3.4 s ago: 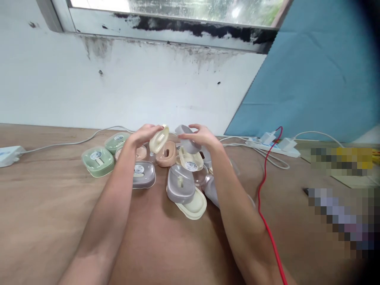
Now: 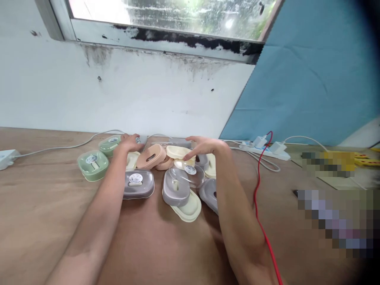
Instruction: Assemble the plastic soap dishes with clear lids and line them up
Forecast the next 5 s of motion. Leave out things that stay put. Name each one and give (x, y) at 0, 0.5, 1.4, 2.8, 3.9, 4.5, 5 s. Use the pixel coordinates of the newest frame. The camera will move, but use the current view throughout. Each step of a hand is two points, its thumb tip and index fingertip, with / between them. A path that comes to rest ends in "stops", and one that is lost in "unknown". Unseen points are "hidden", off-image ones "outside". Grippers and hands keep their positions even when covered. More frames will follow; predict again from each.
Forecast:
cream soap dish base: hidden hidden hidden hidden (161, 128) (163, 145) (168, 151)
green slotted soap tray: (110, 146) (110, 146) hidden (123, 134) (154, 120) (121, 148) (115, 154)
clear lid with round sticker: (111, 141) (111, 141) hidden (113, 126) (146, 114) (119, 143) (119, 150)
cream soap dish base: (178, 152) (178, 152) (163, 159) (137, 176) (137, 176) (137, 176) (123, 161)
gray slotted soap tray: hidden (144, 136) (149, 139) (157, 167) stops
left hand: (142, 143)/(138, 137) (148, 142)/(136, 130) (146, 153)/(149, 132) (123, 133)/(112, 121) (153, 115)/(148, 112) (124, 158)/(120, 139) unknown
right hand: (184, 159)/(185, 139) (178, 149)/(180, 135) (168, 157)/(164, 131) (158, 132)/(159, 127) (163, 118)/(167, 117) (167, 150)/(170, 137) (168, 133)/(186, 149)

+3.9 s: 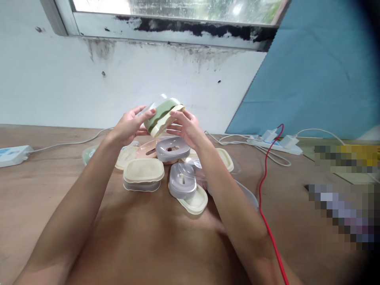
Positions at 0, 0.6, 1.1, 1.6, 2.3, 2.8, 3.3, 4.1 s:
cream soap dish base: (167, 122) (169, 140) (174, 146) (152, 148) (148, 156) (167, 139) (161, 153) hidden
gray slotted soap tray: (142, 185) (142, 185) (142, 185) (142, 185) (142, 185) (142, 185) (143, 178) (144, 165)
clear lid with round sticker: (142, 174) (142, 174) (142, 174) (142, 174) (142, 174) (142, 174) (140, 172) (134, 167)
green slotted soap tray: (160, 113) (127, 143) (123, 147) stops
clear lid with round sticker: (151, 108) (125, 138) (115, 146) stops
cream soap dish base: (144, 170) (144, 170) (130, 156) (116, 143) (144, 133) (143, 168) (141, 177) (136, 198)
left hand: (159, 109)/(154, 107) (130, 153)/(126, 135) unknown
right hand: (169, 112)/(172, 111) (173, 145)/(175, 132) (173, 127)/(192, 143) (161, 136)/(165, 139) (146, 141)/(146, 134) (175, 133)/(176, 135) (162, 151)/(165, 155) (147, 154)/(149, 151)

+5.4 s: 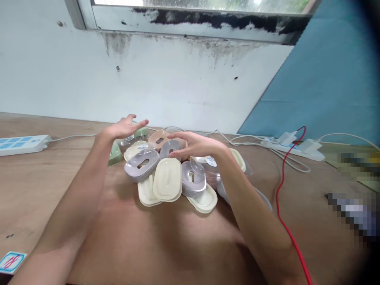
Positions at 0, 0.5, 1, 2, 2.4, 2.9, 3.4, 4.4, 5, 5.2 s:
gray slotted soap tray: (194, 178) (194, 178) (194, 178) (194, 178) (194, 178) (194, 178) (192, 179) (196, 162) stops
cream soap dish base: (167, 179) (167, 179) (167, 179) (167, 179) (167, 179) (167, 179) (164, 201) (147, 181) (162, 202) (160, 201)
gray slotted soap tray: (142, 165) (142, 165) (142, 165) (142, 165) (142, 165) (142, 165) (142, 165) (120, 157) stops
green slotted soap tray: (115, 154) (133, 145) (160, 131) (155, 133) stops
clear lid with round sticker: hidden hidden (149, 124) (141, 121) (140, 120) hidden hidden hidden hidden hidden
cream soap dish base: hidden hidden (170, 123) (175, 141) (165, 150) stops
cream soap dish base: (148, 191) (148, 191) (148, 191) (148, 191) (148, 191) (148, 191) (148, 177) (149, 160) (142, 163) (142, 163)
cream soap dish base: (204, 199) (204, 199) (204, 199) (204, 199) (204, 199) (204, 199) (204, 203) (202, 183) (200, 173) (200, 173)
gray slotted soap tray: (257, 196) (257, 196) (257, 196) (257, 196) (257, 196) (257, 196) (256, 194) (244, 178) stops
right hand: (169, 157)/(164, 141) (163, 158)/(158, 147) (157, 121)/(151, 123) (176, 136)/(173, 133) (184, 126)/(187, 119) (250, 76)/(239, 86) (192, 198)/(191, 168) (192, 192)/(185, 183) (182, 201)/(179, 175) (194, 187)/(190, 169)

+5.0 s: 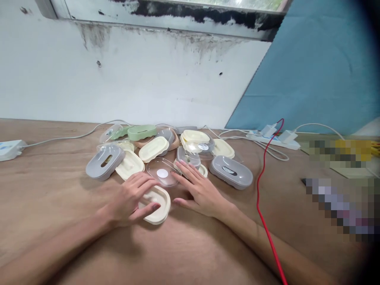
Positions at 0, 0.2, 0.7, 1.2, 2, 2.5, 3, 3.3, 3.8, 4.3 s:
gray slotted soap tray: (188, 159) (188, 159) (188, 159) (188, 159) (191, 164) (196, 157) (175, 181) (174, 189) (169, 198) (167, 202)
cream soap dish base: (152, 203) (150, 203) (151, 202) (151, 203) (161, 205) (166, 201) (165, 206) (166, 210) (169, 220) (167, 223)
left hand: (158, 203)/(161, 188) (144, 210)/(154, 185) (158, 226)/(159, 171) (145, 228)/(164, 189) (150, 221)/(164, 193) (156, 214)/(167, 187) (156, 230)/(159, 175) (155, 230)/(155, 168) (154, 217)/(158, 179) (153, 222)/(166, 183)
right hand: (173, 200)/(170, 174) (185, 185)/(181, 166) (171, 214)/(172, 173) (180, 193)/(179, 171) (192, 176)/(187, 165) (209, 167)/(208, 159) (191, 204)/(197, 191) (192, 210)/(197, 201) (183, 220)/(177, 176) (180, 224)/(172, 179)

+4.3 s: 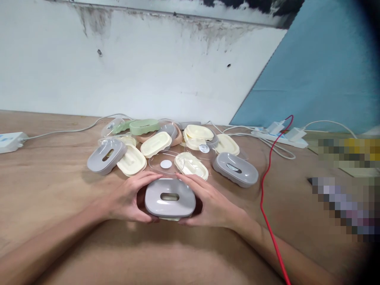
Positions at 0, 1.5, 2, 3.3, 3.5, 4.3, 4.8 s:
gray slotted soap tray: (170, 198) (169, 198) (169, 198) (167, 199) (168, 200) (168, 194) (174, 183)
clear lid with round sticker: (165, 164) (165, 164) (165, 164) (168, 190) (168, 195) (168, 190) (174, 179)
left hand: (155, 218)/(169, 178) (154, 217)/(167, 179) (155, 216)/(167, 181) (152, 201)/(162, 172) (152, 211)/(163, 180) (158, 212)/(160, 180) (154, 183)/(155, 170)
right hand: (182, 219)/(175, 175) (188, 192)/(182, 183) (183, 192)/(176, 176) (176, 216)/(181, 180) (174, 223)/(183, 187) (179, 213)/(176, 175) (182, 204)/(184, 179)

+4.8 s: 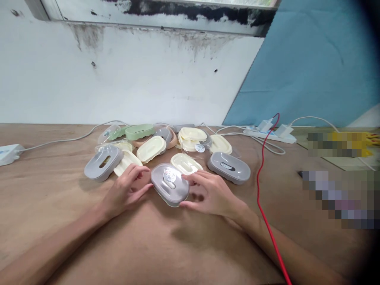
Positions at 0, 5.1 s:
gray slotted soap tray: (170, 184) (162, 180)
clear lid with round sticker: (170, 180) (163, 176)
left hand: (151, 185)/(151, 173) (119, 152)/(111, 129)
right hand: (179, 204)/(180, 180) (162, 196)/(156, 182)

